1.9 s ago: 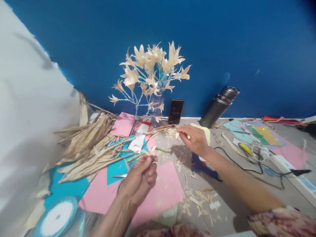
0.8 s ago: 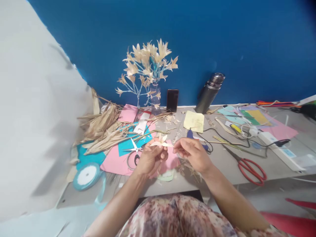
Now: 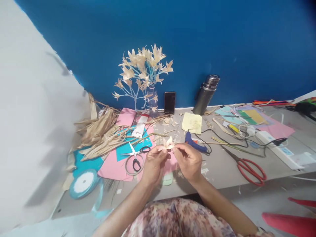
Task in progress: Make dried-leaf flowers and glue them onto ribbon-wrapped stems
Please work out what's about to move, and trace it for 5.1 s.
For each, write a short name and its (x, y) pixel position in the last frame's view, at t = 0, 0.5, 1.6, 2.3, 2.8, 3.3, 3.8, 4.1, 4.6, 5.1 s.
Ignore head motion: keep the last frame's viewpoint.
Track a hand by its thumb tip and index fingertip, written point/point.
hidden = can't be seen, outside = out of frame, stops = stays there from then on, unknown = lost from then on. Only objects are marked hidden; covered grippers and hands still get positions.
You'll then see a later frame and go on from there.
small dried-leaf flower: (169, 143) (174, 142) (175, 127) (184, 133) (183, 133) (183, 133) (183, 133) (179, 128) (184, 134) (181, 139)
dried-leaf petal: (166, 147) (171, 146) (172, 131) hidden hidden hidden hidden hidden hidden hidden
blue hot glue gun: (194, 143) (194, 143) (200, 133) (208, 139) (207, 139) (207, 139) (198, 136) (191, 137) (192, 135) (192, 135)
left hand: (168, 150)/(166, 152) (173, 146)/(171, 147) (174, 127)/(172, 128) (178, 134)/(183, 134) (178, 134)/(183, 136) (178, 134)/(183, 135) (179, 134)/(182, 136) (179, 130)/(176, 133) (184, 137)/(180, 138) (182, 145)/(177, 146)
right hand: (175, 149)/(173, 152) (176, 148)/(174, 152) (201, 140)/(197, 134) (216, 147)/(203, 146) (214, 148)/(203, 147) (214, 148)/(203, 148) (200, 144)/(196, 142) (193, 143)/(192, 137) (189, 139)/(185, 140) (199, 139)/(199, 140)

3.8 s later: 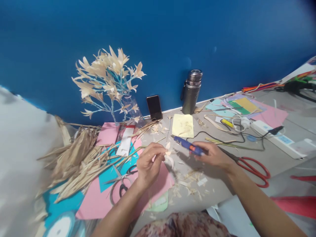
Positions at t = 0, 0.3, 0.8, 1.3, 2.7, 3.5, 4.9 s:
small dried-leaf flower: (168, 150) (163, 144) (170, 151) (165, 161) (170, 161) (168, 162) (169, 159)
blue hot glue gun: (189, 146) (183, 145) (180, 150) stops
left hand: (164, 153)/(168, 154) (163, 148)/(161, 151) (169, 157)/(166, 157) (167, 170)/(162, 169) (169, 166)/(167, 166) (171, 171)/(168, 172) (173, 167)/(171, 172)
right hand: (192, 156)/(188, 152) (187, 150)/(184, 143) (176, 157)/(172, 158) (187, 157)/(188, 157) (184, 156)/(186, 155) (187, 161)/(189, 158) (174, 161)/(173, 162)

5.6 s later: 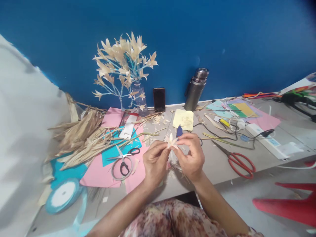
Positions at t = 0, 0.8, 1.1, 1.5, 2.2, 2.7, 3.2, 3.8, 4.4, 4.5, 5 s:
small dried-leaf flower: (171, 142) (175, 146) (172, 145) (174, 150) (174, 151) (174, 151) (176, 152) (174, 152) (172, 152) (173, 152) (169, 144)
left hand: (171, 147)/(172, 149) (174, 150)/(174, 158) (172, 150)/(173, 154) (174, 154)/(176, 159) (173, 154)/(178, 155) (174, 153)/(176, 156) (175, 155)/(175, 157) (174, 154)/(174, 156) (173, 153)/(173, 157) (173, 154)/(173, 157) (172, 151)/(169, 154)
right hand: (176, 145)/(176, 145) (178, 149)/(184, 148) (176, 152)/(184, 148) (177, 152)/(181, 150) (177, 154)/(182, 140) (177, 155)/(182, 141) (176, 155)/(184, 142) (174, 155)/(181, 143) (173, 155)/(179, 143) (173, 155)/(178, 143) (180, 152)/(183, 141)

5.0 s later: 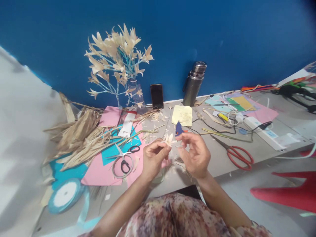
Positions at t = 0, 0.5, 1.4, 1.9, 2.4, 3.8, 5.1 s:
small dried-leaf flower: (168, 140) (172, 142) (170, 150) (162, 150) (159, 137) (150, 136) (154, 142)
left hand: (171, 148)/(168, 150) (172, 150)/(172, 147) (168, 151)/(169, 152) (166, 151)/(163, 156) (159, 139)/(161, 147) (150, 138)/(151, 146) (152, 144)/(151, 153)
right hand: (179, 148)/(182, 137) (178, 146)/(181, 137) (181, 150)/(178, 148) (185, 162)/(183, 162) (185, 160)/(183, 161) (148, 142)/(151, 137) (153, 146)/(154, 142)

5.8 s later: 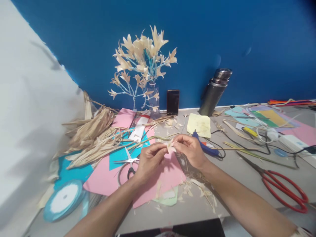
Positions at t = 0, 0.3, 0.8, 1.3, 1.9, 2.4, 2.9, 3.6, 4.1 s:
small dried-leaf flower: (170, 145) (175, 138) (179, 134) (170, 155) (163, 159) (163, 159) (163, 159) (163, 159) hidden
left hand: (168, 149)/(168, 151) (160, 142)/(160, 152) (150, 136)/(150, 141) (112, 159)/(115, 152) (64, 204)/(60, 183) (110, 153)/(110, 160) (130, 144)/(128, 150) (138, 188)/(137, 159) (130, 182)/(127, 156)
right hand: (174, 144)/(174, 146) (179, 138)/(180, 141) (184, 135)/(185, 137) (171, 153)/(175, 156) (170, 153)/(176, 158) (196, 126)/(196, 132) (222, 153)/(221, 156) (203, 165)/(203, 171) (144, 162)/(144, 164)

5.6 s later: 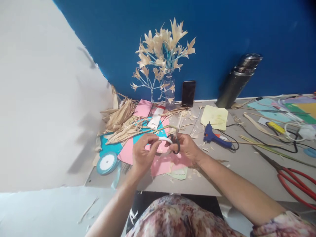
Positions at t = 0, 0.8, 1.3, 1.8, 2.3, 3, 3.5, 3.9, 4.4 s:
small black-handled scissors: (176, 136) (181, 131) (183, 128) (183, 127) (179, 138) (172, 148) (177, 138) (179, 132) (166, 158)
thin white tape roll: (164, 145) (171, 145) (174, 139) (170, 137) (167, 141) (168, 150) (163, 154) (163, 147) (149, 132)
left hand: (160, 141)/(158, 141) (160, 138)/(162, 147) (171, 152)/(168, 154) (165, 141)/(164, 144) (169, 147)/(167, 145) (165, 149)/(169, 154) (147, 146)/(146, 150) (142, 151)/(142, 150) (132, 148)/(130, 151)
right hand: (168, 149)/(168, 143) (176, 137)/(176, 140) (178, 131)/(178, 135) (179, 130)/(176, 133) (169, 152)/(172, 145) (168, 163)/(174, 155) (170, 150)/(171, 144) (169, 142)/(172, 138) (174, 166)/(169, 172)

